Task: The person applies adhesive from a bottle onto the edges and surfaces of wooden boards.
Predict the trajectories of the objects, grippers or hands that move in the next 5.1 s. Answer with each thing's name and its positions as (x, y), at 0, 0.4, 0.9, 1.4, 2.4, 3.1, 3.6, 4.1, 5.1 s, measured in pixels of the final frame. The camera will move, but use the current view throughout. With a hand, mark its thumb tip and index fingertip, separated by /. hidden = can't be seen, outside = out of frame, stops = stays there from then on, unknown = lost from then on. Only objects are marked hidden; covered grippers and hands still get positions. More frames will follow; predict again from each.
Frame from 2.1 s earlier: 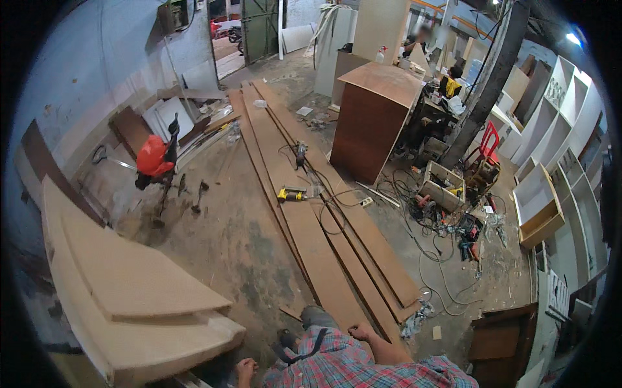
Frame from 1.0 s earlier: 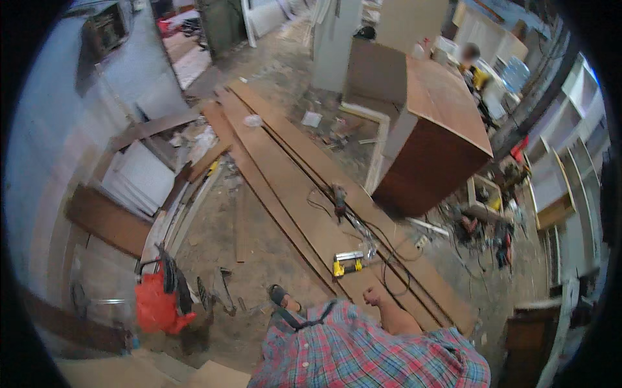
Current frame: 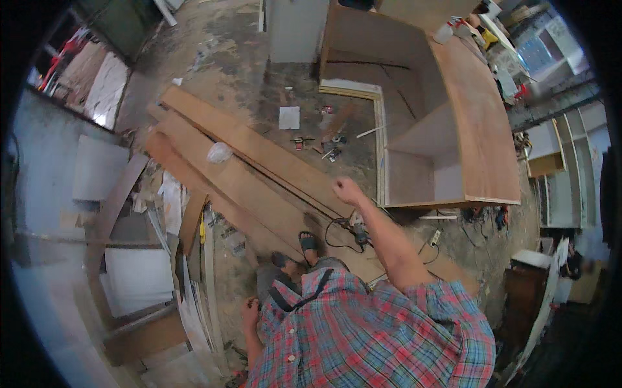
left hand: (256, 301)/(257, 300) (217, 247)/(219, 254) (159, 138)/(161, 142) (168, 119)/(169, 124) (169, 43)/(168, 46) outside/(201, 2) outside outside outside
right hand: (334, 189)/(335, 188) (306, 180)/(309, 178) (268, 140)/(272, 142) (210, 40)/(213, 43) (231, 28)/(234, 30) (245, 2)/(245, 5) outside outside outside

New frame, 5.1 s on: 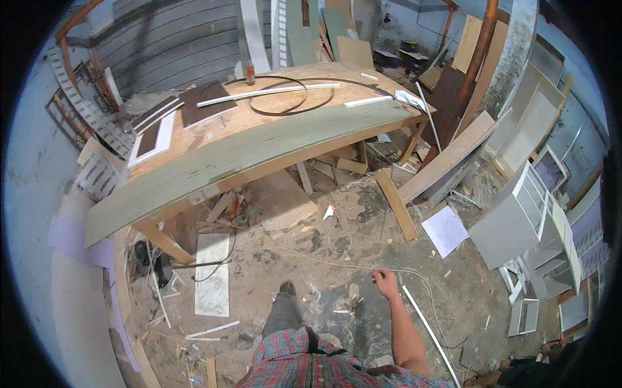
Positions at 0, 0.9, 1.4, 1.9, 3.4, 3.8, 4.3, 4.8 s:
long white trim strip: (267, 91) (267, 91) (267, 91) (267, 91) (308, 91) (346, 77) stops
pair of long dark edge-banding strips: (279, 99) (279, 99) (279, 99) (279, 99) (285, 72) (292, 75) (301, 73) (304, 60)
left hand: (266, 351)/(265, 355) (263, 163)/(263, 164) (245, 172)/(246, 173) (267, 151)/(264, 154) (292, 87)/(290, 86) (288, 88)/(283, 87) (302, 91)/(299, 89) (320, 68)/(319, 65)
right hand: (376, 274)/(374, 276) (351, 212)/(350, 216) (349, 143)/(347, 147) (356, 105)/(356, 107) (342, 79)/(341, 76) (382, 77)/(383, 74) (363, 88)/(363, 84) (359, 86)/(359, 86)

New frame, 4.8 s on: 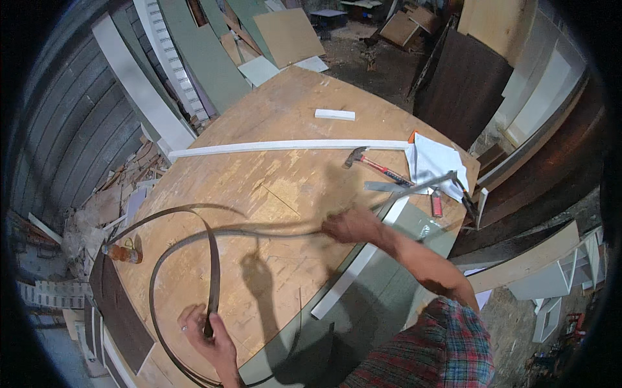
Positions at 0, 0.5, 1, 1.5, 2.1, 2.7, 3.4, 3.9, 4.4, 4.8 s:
pair of long dark edge-banding strips: (170, 252) (197, 344) outside outside hidden outside outside outside hidden outside
left hand: (215, 317)/(207, 308) (330, 382)/(327, 368) outside unknown
right hand: (332, 233)/(332, 226) (410, 361)/(410, 352) (462, 371)/(474, 355) (399, 342)/(395, 330) (343, 387)/(333, 385) outside/(402, 374) (362, 387)/(371, 370) outside/(364, 375) outside/(341, 378) outside/(322, 373)

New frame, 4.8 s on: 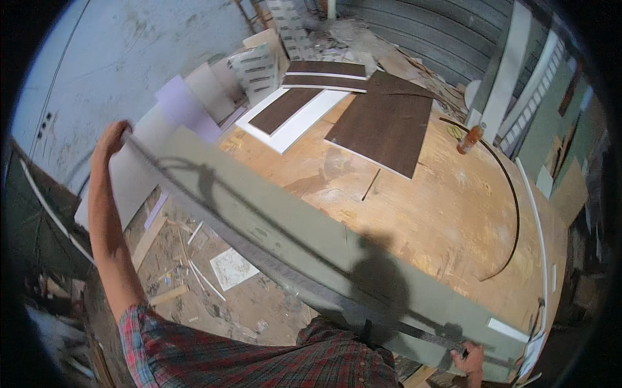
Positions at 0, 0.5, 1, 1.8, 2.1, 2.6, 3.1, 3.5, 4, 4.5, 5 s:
pair of long dark edge-banding strips: (258, 254) (290, 238) (296, 256) (311, 273) (317, 274) (329, 282) (338, 287) (332, 281) (334, 289) (400, 327) (434, 338)
left hand: (130, 132)/(133, 129) (230, 191)/(233, 188) (246, 219)/(247, 211) (264, 246)/(261, 225) (275, 252)/(273, 229) (294, 261)/(287, 238) (299, 261)/(285, 239) (300, 260)/(278, 240) (294, 260)/(278, 243) (286, 248)/(272, 236) (370, 304)/(372, 287)
right hand: (453, 357)/(463, 349) (466, 377)/(470, 372) (481, 376)/(491, 370) (483, 363)/(501, 350) (481, 347)/(497, 333) (479, 331)/(493, 317) (480, 343)/(495, 335) (477, 354)/(490, 351) (474, 353)/(482, 352) (469, 361)/(482, 362) (473, 353)/(484, 354)

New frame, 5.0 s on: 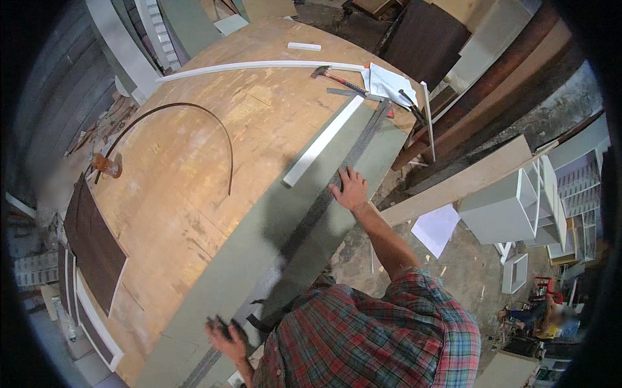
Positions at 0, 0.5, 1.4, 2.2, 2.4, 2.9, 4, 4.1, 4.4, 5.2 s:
pair of long dark edge-banding strips: (284, 257) (287, 252) (305, 217) (316, 204) (306, 217) (305, 221) (308, 219) stops
left hand: (229, 327)/(214, 321) (229, 324)/(215, 320) (262, 309)/(246, 312) (264, 270)/(249, 272) (258, 277)/(242, 279) (278, 251)/(263, 250) (343, 186)/(340, 173) (343, 185)/(340, 173) (343, 186)/(343, 172) (358, 164)/(356, 151)
right hand: (331, 188)/(342, 168) (328, 186)/(340, 165) (367, 128)/(378, 116) (372, 116)/(371, 117) (372, 120)/(372, 122) (372, 135)/(371, 126) stops

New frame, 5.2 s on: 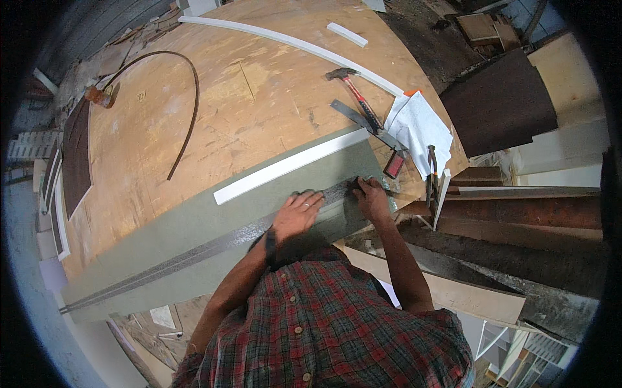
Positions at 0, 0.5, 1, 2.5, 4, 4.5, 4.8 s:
pair of long dark edge-banding strips: (228, 242) (174, 266) (159, 279) (215, 249) stops
plastic bottle of amber adhesive: (98, 96) (98, 96) (98, 96) (98, 96) (151, 208) (335, 221) (393, 214)
left hand: (314, 215)/(321, 199) (328, 213)/(334, 195) (180, 254)/(170, 248) (112, 189)/(108, 185) (136, 208)/(137, 201) (295, 253)/(299, 233) (295, 238)/(297, 217)
right hand: (356, 193)/(360, 178) (342, 204)/(340, 187) (347, 195)/(344, 179) (186, 219)/(181, 213) (167, 238)/(165, 219) (352, 233)/(346, 207) (412, 211)/(406, 199)

